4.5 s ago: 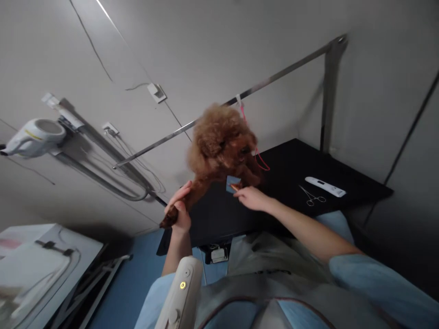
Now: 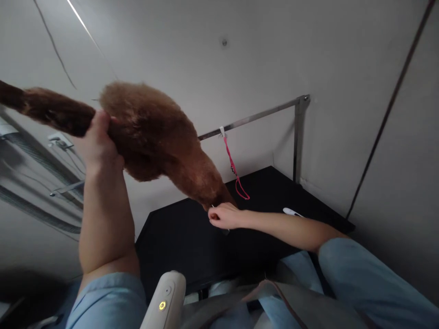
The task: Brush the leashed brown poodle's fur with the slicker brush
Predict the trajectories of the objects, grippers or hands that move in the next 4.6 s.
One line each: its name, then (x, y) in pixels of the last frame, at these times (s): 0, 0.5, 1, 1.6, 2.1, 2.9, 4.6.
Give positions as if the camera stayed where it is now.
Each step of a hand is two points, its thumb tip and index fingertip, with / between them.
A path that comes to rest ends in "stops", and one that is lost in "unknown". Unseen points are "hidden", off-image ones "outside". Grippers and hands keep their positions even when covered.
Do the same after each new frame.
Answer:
slicker brush with wooden handle: (221, 225) (185, 179) (180, 178) (186, 188) (222, 184) (202, 201) (258, 242)
brown poodle: (161, 146) (171, 150) (178, 151) (180, 160) (185, 166) (193, 167) (198, 207)
left hand: (99, 113)/(100, 118) (107, 113)/(110, 123) (118, 112)/(123, 123) (107, 150)/(109, 158) (117, 162)/(117, 171) (117, 185)/(115, 194) (225, 193)/(232, 191)
right hand: (210, 220)/(213, 220) (192, 181)/(192, 179) (187, 177)/(188, 174) (191, 179)/(190, 174) (223, 191)/(224, 191) (200, 207)/(193, 209) (255, 241)/(256, 244)

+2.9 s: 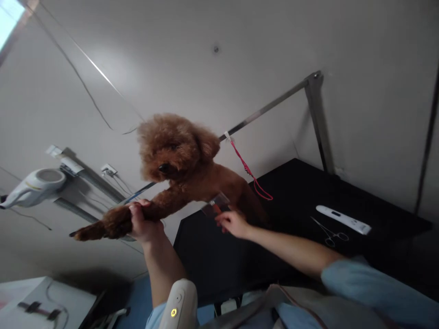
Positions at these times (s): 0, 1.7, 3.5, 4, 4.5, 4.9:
slicker brush with wooden handle: (217, 208) (287, 247) (241, 242) (232, 232) (245, 211) (238, 235)
brown poodle: (199, 179) (218, 214) hidden (209, 216) (205, 215) (209, 213)
left hand: (136, 206)/(137, 214) (243, 196)/(250, 194) unknown
right hand: (215, 215)/(209, 217) (283, 247)/(286, 250) (242, 230)/(244, 228) (231, 227)/(235, 223) (241, 214)/(244, 212) (244, 220)/(248, 221)

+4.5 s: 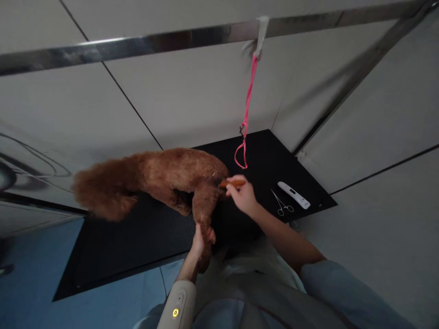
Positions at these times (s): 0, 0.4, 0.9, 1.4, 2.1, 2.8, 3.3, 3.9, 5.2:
slicker brush with wooden handle: (228, 184) (215, 213) (215, 208) (187, 202) (209, 195) (209, 213) (206, 232) (199, 203) (208, 237)
brown poodle: (159, 176) (168, 176) (171, 174) (167, 175) (156, 191) (166, 187) (162, 186) stops
left hand: (198, 221)/(206, 234) (194, 221)/(196, 235) (208, 232)/(213, 237) (217, 241)/(220, 227) (215, 260)/(216, 258) (194, 247)/(189, 242) (196, 241)/(199, 247) (218, 253)/(216, 253) (219, 254)/(219, 256)
right hand: (223, 187)/(224, 184) (226, 196)/(227, 195) (220, 194)/(222, 193) (191, 204)/(193, 196) (209, 205)/(210, 202) (218, 205)/(219, 205) (212, 214)/(215, 214) (198, 214)/(200, 207) (205, 220)/(209, 214)

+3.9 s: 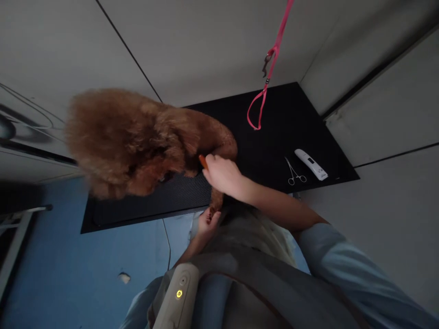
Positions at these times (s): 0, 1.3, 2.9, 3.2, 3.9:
slicker brush with wooden handle: (204, 164) (213, 197) (220, 162) (225, 160) (259, 161)
brown poodle: (158, 139) (161, 143) (159, 144) (165, 145) (173, 140)
left hand: (221, 212)/(219, 212) (222, 214)/(222, 215) (209, 153)/(214, 154) (217, 152)/(223, 156) (231, 149)/(242, 154)
right hand: (202, 174)/(205, 167) (210, 181)/(214, 176) (232, 148)/(233, 146) (240, 147)/(241, 147) (268, 159)/(266, 163)

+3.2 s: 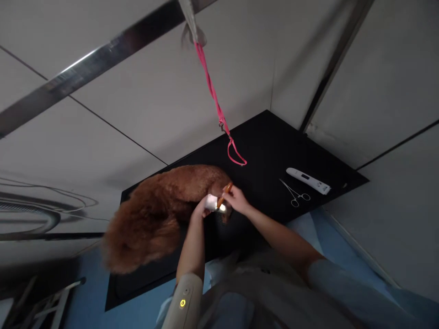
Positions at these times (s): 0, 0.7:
slicker brush with wooden handle: (219, 203) (253, 193)
left hand: (214, 193)/(220, 196) (223, 190)/(236, 190)
right hand: (229, 188)/(231, 186) (260, 189)/(262, 192)

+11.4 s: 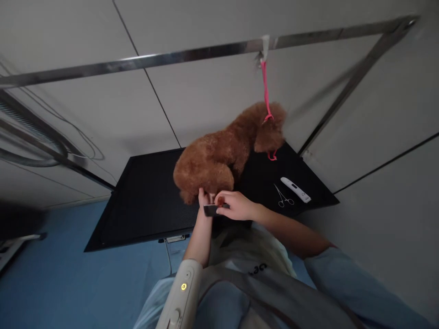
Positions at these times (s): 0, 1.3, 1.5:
slicker brush with wooden handle: (215, 209) (217, 200) (216, 180)
right hand: (220, 198)/(220, 196) (219, 189)/(220, 187) (216, 186)/(217, 185)

